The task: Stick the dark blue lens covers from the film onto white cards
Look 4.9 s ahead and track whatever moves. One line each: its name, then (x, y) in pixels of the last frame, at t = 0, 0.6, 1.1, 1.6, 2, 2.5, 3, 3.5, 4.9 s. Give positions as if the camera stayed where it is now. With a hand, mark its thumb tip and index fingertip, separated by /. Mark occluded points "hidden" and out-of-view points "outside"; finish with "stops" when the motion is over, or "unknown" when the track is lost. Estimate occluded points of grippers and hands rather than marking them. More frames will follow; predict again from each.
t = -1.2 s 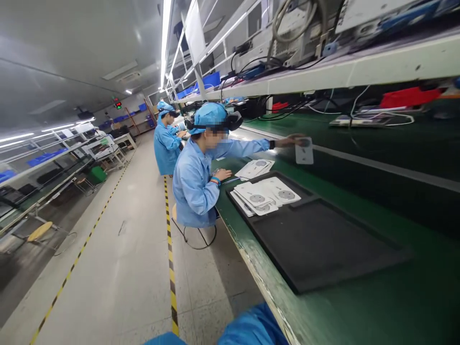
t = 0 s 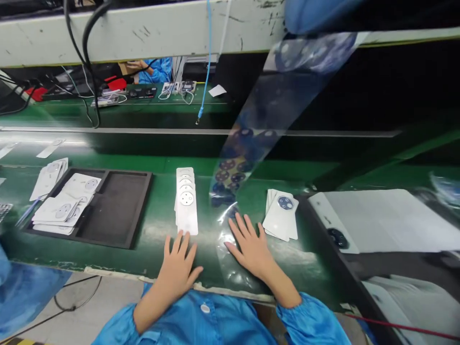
white phone back card: (188, 211) (194, 233) (196, 235) (197, 237) (197, 237) (199, 238) (201, 240) (199, 241) (200, 237)
dark blue lens cover: (235, 213) (235, 212) (225, 222) (213, 236) (201, 250) (202, 221) (195, 221) stops
clear film strip of lens covers: (252, 139) (263, 135) (256, 141) (249, 147) (242, 152) stops
left hand: (199, 261)/(196, 241) (222, 244)/(222, 223) unknown
right hand: (227, 241)/(228, 220) (226, 212)/(225, 204) unknown

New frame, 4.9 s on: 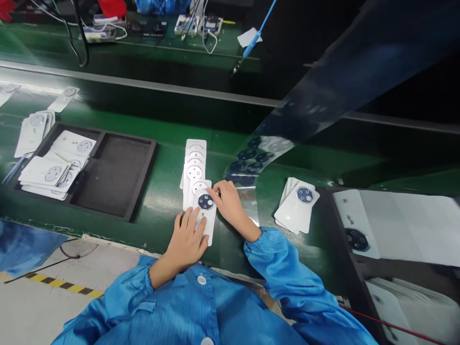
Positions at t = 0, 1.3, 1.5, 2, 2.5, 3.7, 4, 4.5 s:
white phone back card: (203, 218) (293, 204) stops
white phone back card: (198, 191) (201, 231) (202, 230) (201, 231) (200, 233) (197, 231) stops
dark blue lens cover: (206, 201) (297, 190) stops
dark blue lens cover: hidden (237, 178) (234, 180) (235, 183) (245, 196) (200, 216) stops
clear film strip of lens covers: (291, 125) (309, 83) (317, 94) (311, 94) (278, 136) stops
left hand: (206, 236)/(206, 220) (206, 238)/(211, 225) (207, 238)/(211, 225) (207, 239)/(211, 226) (207, 239)/(210, 226) (203, 256)/(202, 236) (202, 253)/(202, 236) (202, 253)/(203, 236)
right hand: (207, 189)/(213, 194) (228, 180)/(231, 166) (228, 181)/(230, 176) (229, 185)/(232, 187) (230, 202)/(236, 203) (200, 211)/(199, 211) stops

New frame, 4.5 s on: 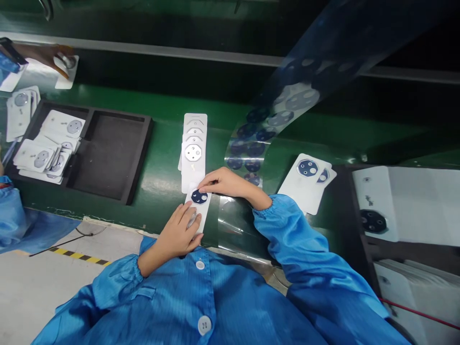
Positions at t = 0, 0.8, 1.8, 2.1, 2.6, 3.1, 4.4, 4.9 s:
white phone back card: (196, 211) (196, 210) (195, 211) (195, 211) (318, 171) (309, 180) stops
white phone back card: (193, 166) (193, 166) (193, 166) (193, 166) (193, 166) (194, 201) (199, 211) (199, 211)
dark blue lens cover: (199, 196) (199, 196) (198, 193) (198, 196) (335, 152) (316, 163) stops
dark blue lens cover: hidden hidden (252, 180) (252, 180) (252, 180) (255, 179) (189, 208) (189, 190)
clear film strip of lens covers: (291, 99) (291, 99) (291, 99) (291, 99) (291, 99) (371, 7) (302, 83) (302, 83)
left hand: (200, 234)/(201, 218) (200, 233)/(201, 217) (207, 236)/(202, 207) (208, 233)/(201, 207) (200, 221)/(196, 200) (199, 224)/(202, 211) (187, 215)/(190, 201) (188, 211)/(190, 206)
right hand: (200, 191)/(197, 192) (200, 190)/(197, 192) (191, 191)/(199, 185) (192, 188)/(201, 188) (327, 150)/(329, 140) (247, 183)/(243, 168) (214, 193)/(194, 202) (195, 189)/(195, 185)

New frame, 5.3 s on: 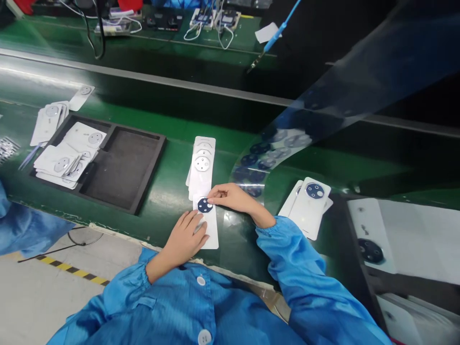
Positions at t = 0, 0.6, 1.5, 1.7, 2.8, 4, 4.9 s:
white phone back card: (206, 222) (207, 220) (206, 219) (206, 220) (310, 212) stops
white phone back card: (201, 177) (201, 177) (201, 177) (201, 177) (202, 233) stops
dark blue lens cover: (205, 205) (206, 204) (206, 201) (206, 201) (316, 199) stops
dark blue lens cover: hidden hidden hidden hidden hidden (242, 186) (249, 178)
clear film strip of lens covers: (298, 125) (298, 125) (298, 125) (298, 125) (338, 87) (350, 91) (314, 129)
left hand: (206, 235)/(209, 226) (205, 234)/(209, 225) (204, 232)/(207, 224) (203, 232)/(208, 224) (209, 245)/(213, 231) (201, 233)/(208, 223) (202, 232)/(208, 224)
right hand: (207, 202)/(207, 200) (208, 201)/(208, 200) (202, 204)/(208, 192) (199, 204)/(208, 194) (235, 187)/(230, 171) (236, 183)/(235, 182) (266, 179)/(251, 184)

